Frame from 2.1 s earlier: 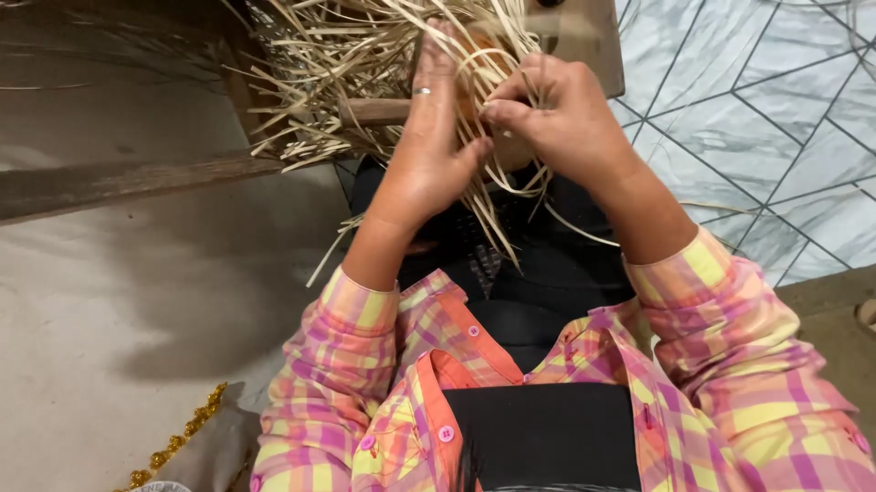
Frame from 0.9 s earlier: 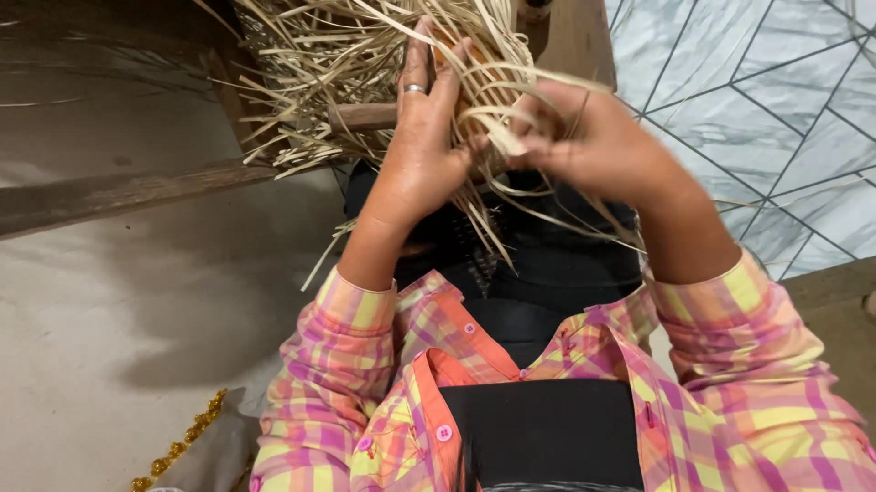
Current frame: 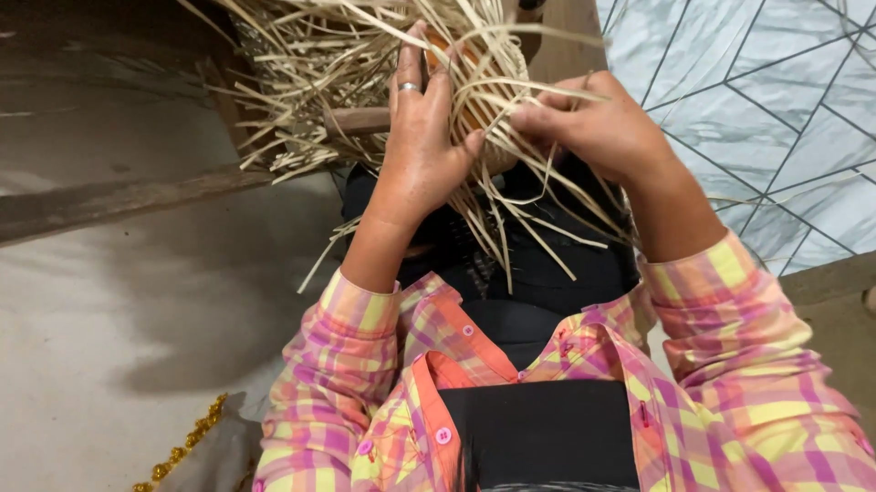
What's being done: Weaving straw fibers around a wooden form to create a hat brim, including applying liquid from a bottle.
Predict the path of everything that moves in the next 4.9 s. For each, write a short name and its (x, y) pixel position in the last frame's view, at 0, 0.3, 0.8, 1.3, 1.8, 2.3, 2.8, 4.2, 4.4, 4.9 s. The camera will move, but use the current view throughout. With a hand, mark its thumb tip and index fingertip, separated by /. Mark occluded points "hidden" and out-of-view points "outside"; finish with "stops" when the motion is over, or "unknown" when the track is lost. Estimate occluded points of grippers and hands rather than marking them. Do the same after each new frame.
left hand: (478, 135)/(463, 43) (480, 133)/(464, 44) (480, 134)/(467, 42) (475, 132)/(470, 41) (469, 130)/(487, 36) (501, 126)/(458, 30) (479, 123)/(456, 30) (479, 124)/(444, 31) (469, 126)/(443, 28) (485, 110)/(445, 31)
right hand: (519, 118)/(526, 134) (520, 138)/(527, 127) (500, 142)/(506, 132) (488, 117)/(483, 118) (483, 120)/(482, 102) (527, 138)/(510, 106) (508, 152)/(518, 142) (522, 149)/(518, 137) (516, 145)/(523, 135) (485, 98)/(477, 81)

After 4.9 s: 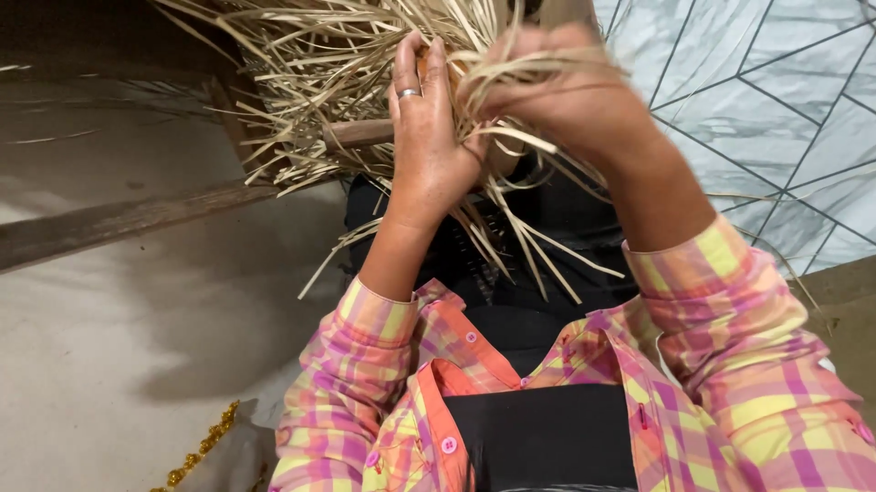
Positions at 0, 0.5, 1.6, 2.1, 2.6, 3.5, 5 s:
straw hat weaving on wooden form: (471, 93) (477, 90) (485, 90) (474, 74) (482, 84) (487, 92) (498, 86)
left hand: (486, 113)/(439, 38) (484, 132)/(436, 30) (491, 116)/(433, 8) (488, 114)/(442, 3) (484, 125)/(453, 0) (494, 111)/(454, 2) (498, 97)/outside
right hand: (477, 104)/(469, 88) (473, 90)/(486, 81) (513, 148)/(525, 141) (476, 96)/(477, 75) (484, 71)/(490, 61) (512, 113)/(510, 108) (525, 128)/(533, 130)

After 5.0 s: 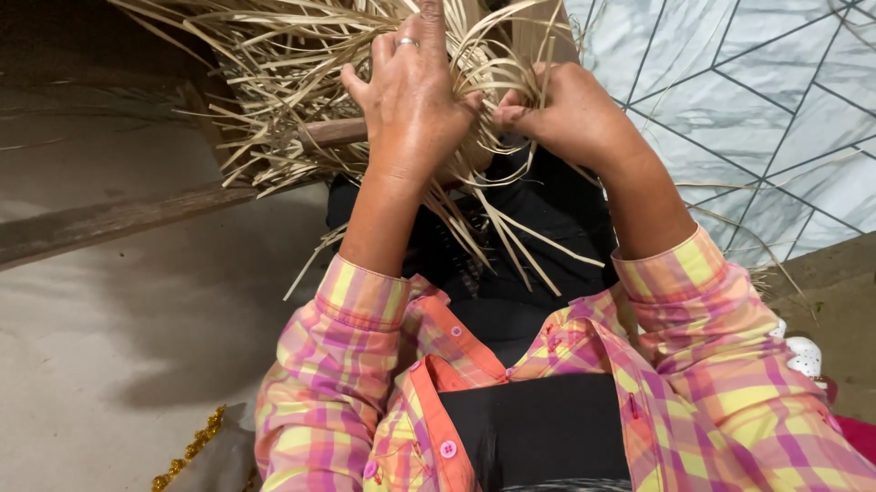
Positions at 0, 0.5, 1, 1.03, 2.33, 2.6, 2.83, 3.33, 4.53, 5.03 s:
straw hat weaving on wooden form: (474, 82) (471, 92) (470, 102) (471, 101) (488, 93) (456, 98) (456, 95) (456, 79) (463, 71) (463, 71)
left hand: (475, 93)/outside (460, 97)/outside (435, 78)/outside (439, 74)/outside (461, 32)/outside unknown
right hand: (502, 123)/(510, 125) (470, 77)/(463, 63) (479, 79)/(478, 75) (480, 81)/(478, 75) (500, 134)/(501, 95) (546, 144)/(541, 122) (515, 135)/(500, 113) (426, 177)/(419, 171) (512, 50)/(510, 46) (497, 38)/(507, 43)

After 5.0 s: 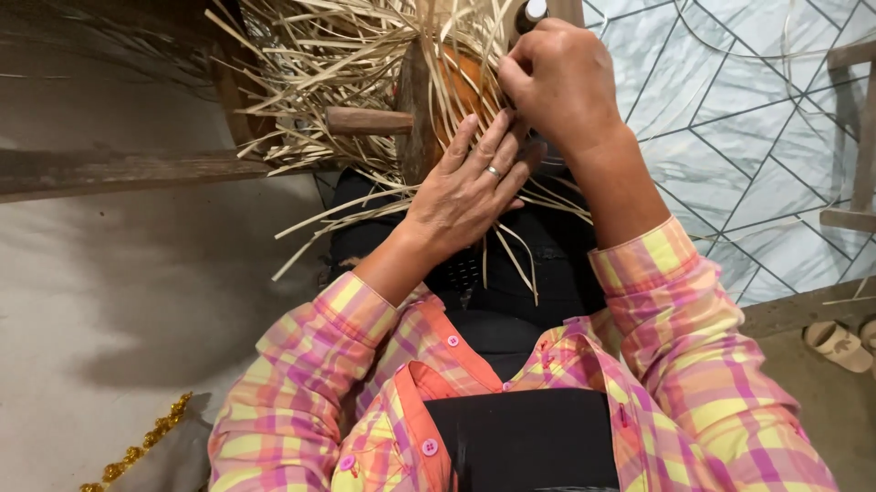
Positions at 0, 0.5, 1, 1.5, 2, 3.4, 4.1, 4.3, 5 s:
straw hat weaving on wooden form: (471, 82) (455, 100) (469, 92) (469, 87) (441, 88) (446, 83) (471, 101) (464, 92) (476, 99)
left hand: (519, 192)/(528, 141) (510, 184)/(519, 142) (467, 154)/(467, 152) (432, 164)/(423, 150) (439, 168)/(423, 158) (445, 177)/(415, 183) (447, 170)/(416, 182) (445, 172)/(416, 180) (450, 178)/(413, 185)
right hand: (511, 57)/(519, 64) (394, 281)/(389, 278) (524, 132)/(524, 102) (513, 130)/(508, 110) (419, 106)/(420, 100) (453, 145)/(455, 147) (490, 189)/(482, 189) (474, 134)/(472, 126) (486, 205)/(484, 198)

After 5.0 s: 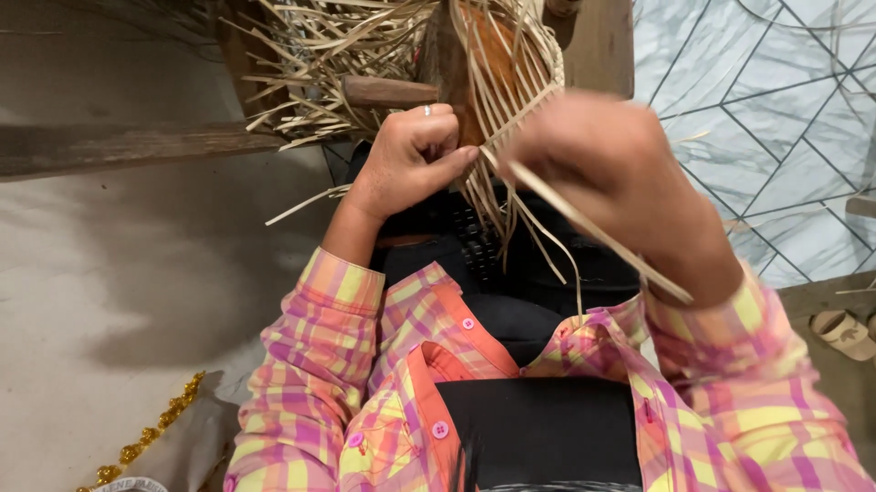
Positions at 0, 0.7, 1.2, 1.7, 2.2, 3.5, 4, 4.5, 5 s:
straw hat weaving on wooden form: (504, 71) (494, 68) (490, 38) (489, 48) (504, 68) (500, 71) (506, 66) stops
left hand: (471, 156)/(432, 161) (468, 141)/(426, 158) (471, 149)/(429, 159) (474, 148)/(428, 156) (479, 142)/(428, 157) (485, 123)/(448, 109) (488, 132)/(453, 121) stops
right hand: (514, 181)/(512, 173) (486, 176)/(490, 174) (476, 106)/(463, 93) (490, 129)/(494, 112) (514, 198)/(517, 190) (634, 123)/(622, 99) (561, 86)/(553, 115) (539, 127)/(544, 142) (534, 117)/(529, 142)

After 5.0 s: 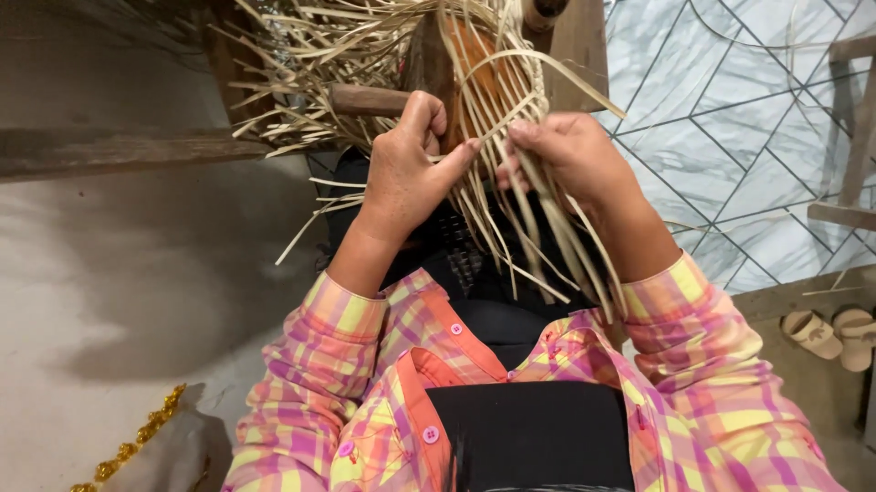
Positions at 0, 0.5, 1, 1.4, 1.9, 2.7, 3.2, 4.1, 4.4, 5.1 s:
straw hat weaving on wooden form: (490, 79) (485, 80) (488, 75) (483, 77) (471, 65) (480, 65) (484, 76) (482, 82) (476, 69) (467, 81)
left hand: (474, 146)/(439, 136) (470, 143)/(435, 135) (467, 146)/(437, 134) (464, 145)/(436, 131) (467, 144)/(435, 139) (457, 155)/(437, 50) (469, 149)/(437, 42) (465, 143)/(430, 37) (468, 147)/(432, 46) (462, 149)/(434, 44)
right hand: (519, 129)/(514, 153) (531, 136)/(538, 124) (493, 161)/(506, 160) (493, 172)/(496, 174) (485, 116)/(485, 99) (483, 118)/(475, 107) (489, 152)/(496, 134) (491, 168)/(496, 165) (482, 116)/(477, 113) (473, 95)/(477, 91)

